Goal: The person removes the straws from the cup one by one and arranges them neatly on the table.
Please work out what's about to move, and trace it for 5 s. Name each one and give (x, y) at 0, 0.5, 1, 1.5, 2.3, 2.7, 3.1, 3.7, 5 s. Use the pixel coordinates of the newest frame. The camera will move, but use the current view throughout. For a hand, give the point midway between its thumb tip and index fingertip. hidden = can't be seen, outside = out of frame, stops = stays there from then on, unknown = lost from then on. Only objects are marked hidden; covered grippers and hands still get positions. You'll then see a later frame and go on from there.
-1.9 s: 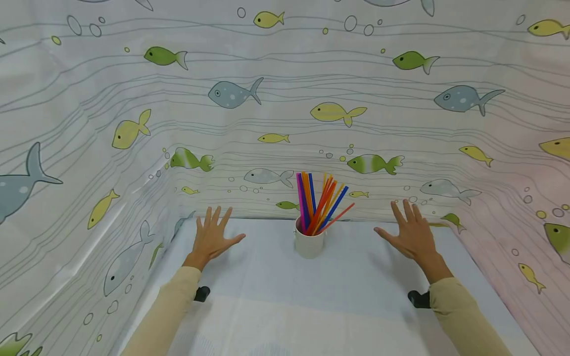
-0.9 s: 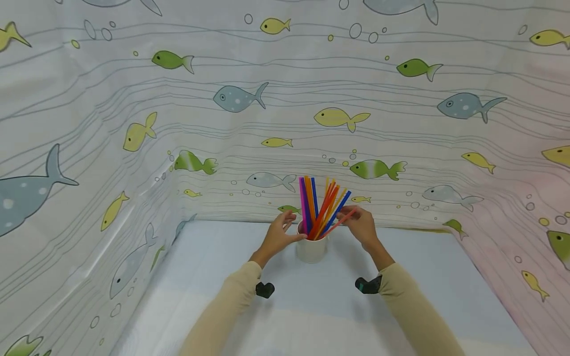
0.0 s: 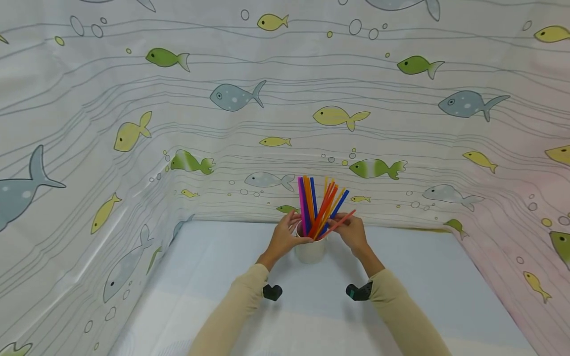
blue straw: (330, 219) (332, 217) (342, 202) (362, 181) (358, 229) (354, 248) (352, 259) (351, 264) (351, 269)
right hand: (325, 220) (326, 217) (339, 197) (360, 176) (355, 216) (349, 235) (346, 246) (346, 252) (344, 256)

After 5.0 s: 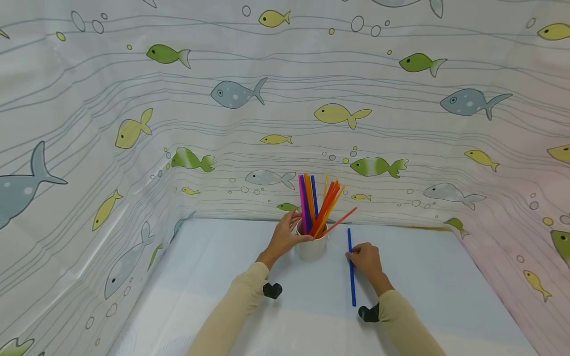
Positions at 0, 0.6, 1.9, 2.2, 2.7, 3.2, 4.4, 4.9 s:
red straw: (326, 210) (326, 210) (326, 210) (326, 210) (324, 210) (324, 211) (347, 184) (365, 196)
right hand: (345, 254) (344, 233) (318, 213) (315, 210) (314, 213) (314, 213) (345, 181) (362, 188)

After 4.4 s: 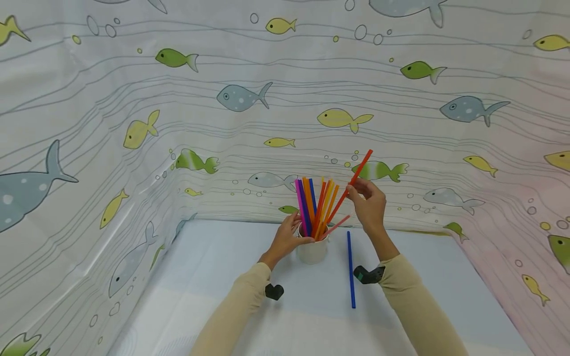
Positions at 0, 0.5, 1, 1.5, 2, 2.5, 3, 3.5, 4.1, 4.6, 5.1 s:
red straw: (349, 187) (366, 199) (364, 236) (361, 255) (358, 265) (356, 267) stops
right hand: (347, 184) (364, 191) (360, 223) (355, 243) (353, 253) (351, 256) (350, 257) (349, 257) (355, 246) (342, 214) (328, 216)

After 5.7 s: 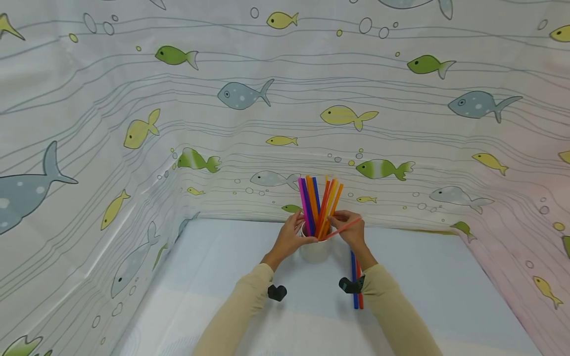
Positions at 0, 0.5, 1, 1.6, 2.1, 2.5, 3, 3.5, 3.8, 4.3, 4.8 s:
orange straw: (330, 213) (331, 212) (336, 206) (345, 192) (368, 186) (370, 211) (370, 238) (369, 258) (367, 262) (365, 266) (364, 266)
right hand: (326, 216) (326, 216) (330, 208) (342, 189) (364, 181) (368, 201) (366, 226) (363, 244) (362, 250) (360, 254) (359, 255)

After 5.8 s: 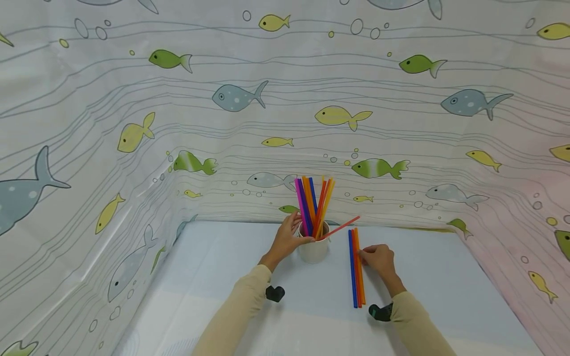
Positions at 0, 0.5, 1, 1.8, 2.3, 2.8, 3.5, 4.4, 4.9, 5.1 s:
red straw: (320, 210) (320, 210) (320, 210) (320, 210) (320, 210) (319, 209) (328, 216) (333, 207) (346, 185) (355, 179)
right hand: (357, 254) (354, 231) (336, 212) (318, 212) (314, 212) (315, 214) (320, 219) (328, 205) (344, 179) (354, 173)

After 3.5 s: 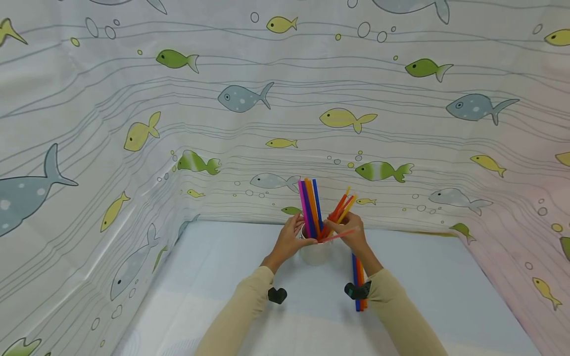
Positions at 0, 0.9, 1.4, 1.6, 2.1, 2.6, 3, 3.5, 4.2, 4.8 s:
red straw: (331, 219) (337, 209) (351, 187) (359, 181) (378, 185) (373, 225) (372, 249) (370, 264) (368, 268) (365, 269)
right hand: (323, 221) (332, 207) (349, 182) (359, 175) (375, 173) (370, 207) (366, 229) (363, 246) (361, 252) (360, 253)

